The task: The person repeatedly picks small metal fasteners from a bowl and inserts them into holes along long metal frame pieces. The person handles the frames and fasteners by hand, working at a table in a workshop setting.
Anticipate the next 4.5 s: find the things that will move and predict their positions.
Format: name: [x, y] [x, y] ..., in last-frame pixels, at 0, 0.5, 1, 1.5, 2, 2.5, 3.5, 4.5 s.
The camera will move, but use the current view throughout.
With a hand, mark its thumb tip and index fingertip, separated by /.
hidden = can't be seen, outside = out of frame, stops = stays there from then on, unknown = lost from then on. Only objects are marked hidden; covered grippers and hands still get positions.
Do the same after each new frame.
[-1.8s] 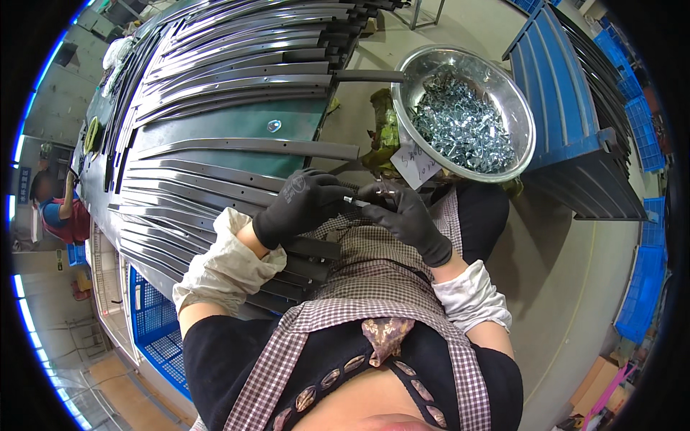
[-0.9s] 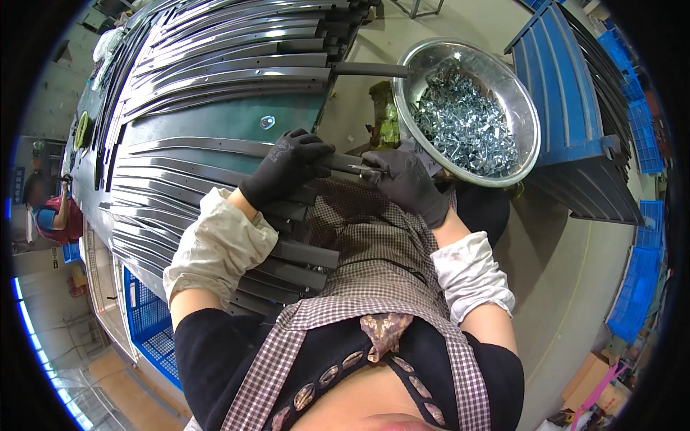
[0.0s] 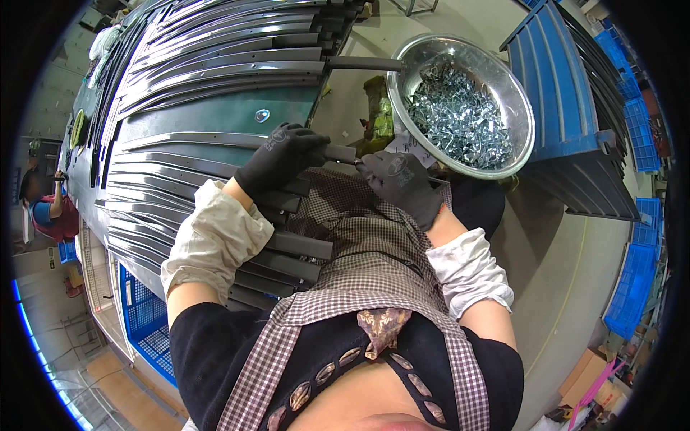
long curved dark metal bar: [235, 139] [235, 174] [196, 165] stops
long curved dark metal bar: [213, 88] [213, 88] [213, 88] [222, 111] [230, 136] [230, 136] [238, 138] [241, 139]
small silver fastener: [351, 162] [339, 195] hidden hidden hidden hidden hidden hidden
small silver fastener: hidden hidden [469, 113] [489, 113] [360, 187] [361, 205] [357, 150] hidden
left hand: [316, 163]/[328, 140] [317, 194]/[338, 176] [269, 101]/[271, 74] [288, 123]/[294, 118] [343, 203]/[355, 180] [335, 201]/[360, 189] [323, 165]/[331, 143] [326, 167]/[341, 147]
right hand: [364, 172]/[371, 167] [460, 127]/[464, 114] [467, 120]/[471, 110] [484, 112]/[485, 111] [369, 193]/[360, 179] [364, 216]/[359, 196] [361, 157]/[363, 150] [395, 174]/[403, 170]

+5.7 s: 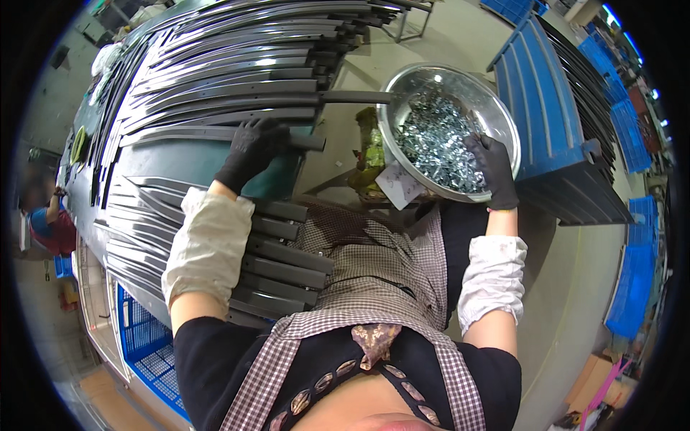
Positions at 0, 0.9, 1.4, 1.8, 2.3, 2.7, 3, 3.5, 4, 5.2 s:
long curved dark metal bar: [213, 133] [239, 172] [238, 171] [241, 172] [241, 171] [242, 171] [244, 192] [217, 194] stops
long curved dark metal bar: hidden [217, 119] [217, 119] [217, 119] [217, 119] [217, 119] [217, 119] [217, 119] [221, 133] [245, 165]
small silver fastener: [472, 138] [350, 217] [360, 193] [356, 187] [361, 199] [358, 206] [346, 223] hidden hidden hidden
small silver fastener: hidden hidden hidden hidden hidden hidden hidden hidden [452, 148] [345, 223]
left hand: [280, 146]/[285, 130] [326, 231]/[341, 215] [314, 199]/[322, 171] [316, 201]/[323, 176] [315, 197]/[324, 174] [315, 201]/[329, 181] [323, 221]/[343, 199] [284, 197]/[294, 171] [283, 146]/[288, 130] [335, 225]/[351, 209]
right hand: [467, 139]/[464, 141] [349, 231]/[341, 217] [362, 209]/[365, 185] [357, 198]/[353, 190] [373, 209]/[373, 201] [366, 214]/[373, 207] [434, 176]/[441, 176] [450, 151]/[452, 147] [448, 158]/[444, 148] [340, 242]/[330, 232]

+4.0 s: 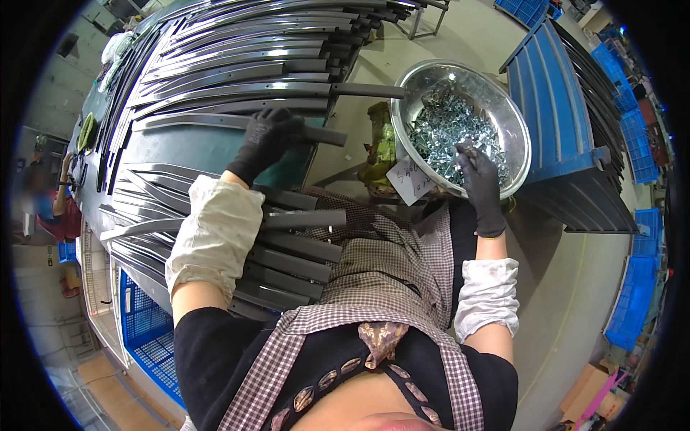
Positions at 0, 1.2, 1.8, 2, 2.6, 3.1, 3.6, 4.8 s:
long curved dark metal bar: [232, 121] [255, 154] [255, 154] [255, 154] [254, 153] [255, 154] [255, 156] [231, 173]
small silver fastener: [464, 147] [353, 216] [359, 217] [360, 211] [371, 174] [371, 186] [366, 186] [319, 217]
left hand: [294, 136]/[300, 121] [343, 217]/[361, 202] [339, 218]/[360, 201] [332, 217]/[356, 202] [330, 185]/[338, 165] [327, 185]/[337, 163] [329, 182]/[336, 165] [240, 131]/[237, 122]
right hand: [459, 156]/[455, 146] [348, 235]/[339, 224] [363, 231]/[355, 210] [364, 228]/[358, 207] [364, 186]/[363, 176] [384, 196]/[388, 193] [372, 195]/[374, 188] [457, 151]/[459, 149]

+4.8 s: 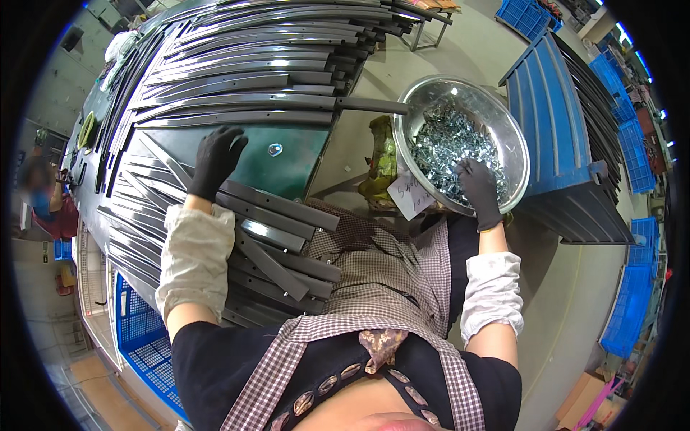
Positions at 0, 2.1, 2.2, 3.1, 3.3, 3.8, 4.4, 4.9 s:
long curved dark metal bar: [232, 117] [272, 161] [273, 161] [274, 159] [262, 156] [229, 171] [238, 166] [238, 166]
long curved dark metal bar: hidden hidden hidden hidden hidden [232, 108] [228, 108] [258, 150]
small silver fastener: [464, 164] [377, 209] [376, 206] [376, 204] [355, 198] [326, 208] [326, 208] hidden
small silver fastener: hidden hidden hidden hidden hidden hidden [479, 166] [450, 178]
left hand: [244, 141]/[240, 132] [334, 200]/[346, 178] [335, 200]/[346, 178] [333, 194]/[343, 173] [320, 183]/[329, 167] [228, 164]/[226, 156] [273, 119]/[278, 101] [334, 192]/[340, 173]
right hand: [458, 167]/[459, 165] [378, 212]/[383, 196] [378, 211]/[382, 196] [379, 213]/[384, 206] [404, 208]/[412, 203] [455, 183]/[462, 171] [473, 170]/[474, 169] [445, 185]/[439, 182]

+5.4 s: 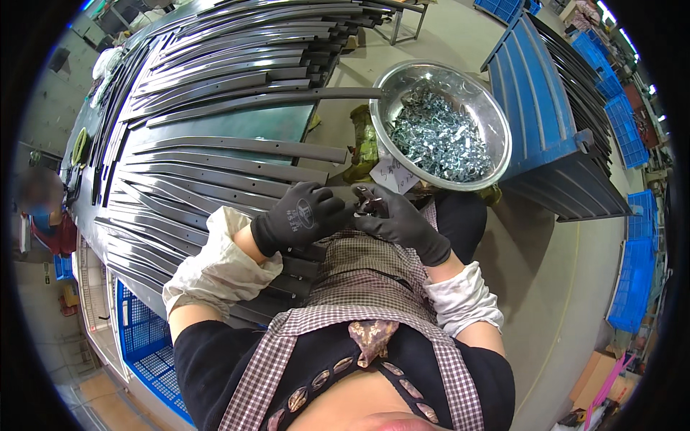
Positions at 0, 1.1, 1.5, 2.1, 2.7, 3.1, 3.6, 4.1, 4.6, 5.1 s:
long curved dark metal bar: [253, 99] [253, 99] [253, 99] [253, 99] [253, 99] [253, 99] [249, 103] [259, 104] [260, 128] [253, 141]
small silver fastener: [359, 205] [351, 163] [363, 163] [349, 172] hidden hidden hidden hidden hidden hidden
small silver fastener: hidden hidden hidden hidden hidden hidden [464, 142] [463, 138] [453, 147] [429, 159]
left hand: [336, 223]/[354, 207] [312, 167]/[321, 150] [313, 166]/[320, 149] [315, 165]/[319, 154] [298, 207]/[314, 186] [267, 236]/[274, 223] [280, 112]/[281, 85] [299, 115]/[304, 94] [304, 140]/[307, 129] [292, 157]/[300, 143]
right hand: [358, 221]/[349, 194] [349, 173]/[347, 163] [368, 174]/[372, 173] [354, 182]/[361, 178] [437, 152]/[438, 147] [440, 155]/[443, 156] [456, 144]/[456, 144] [458, 144]/[458, 140] [444, 152]/[442, 147] [413, 165]/[408, 157]

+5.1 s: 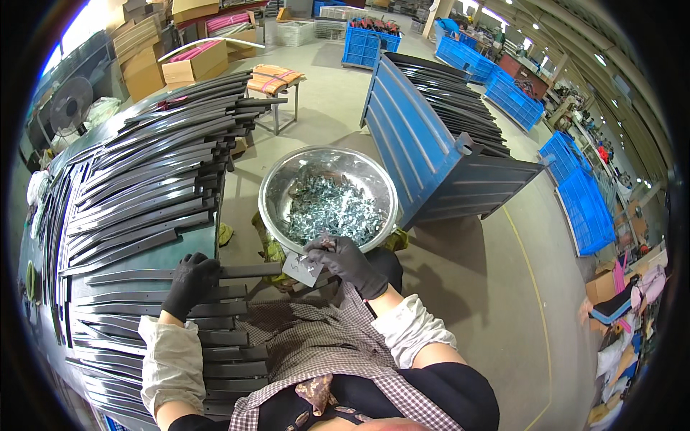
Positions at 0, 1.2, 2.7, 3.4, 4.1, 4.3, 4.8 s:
long curved dark metal bar: [178, 274] [200, 274] [183, 274] [183, 275] [183, 277] [180, 290] [162, 294]
small silver fastener: [321, 242] [274, 292] [283, 273] [283, 274] [264, 278] [270, 289] [238, 297]
left hand: [214, 279]/[216, 265] [260, 292]/[259, 288] [232, 280]/[232, 266] [230, 280]/[232, 266] [233, 283]/[240, 266] [240, 299]/[245, 278] [217, 338]/[218, 324]
right hand: [310, 253]/[304, 248] [269, 309]/[266, 277] [282, 278]/[276, 262] [295, 279]/[297, 275] [325, 242]/[331, 229] [325, 240]/[330, 230] [323, 234]/[329, 227]

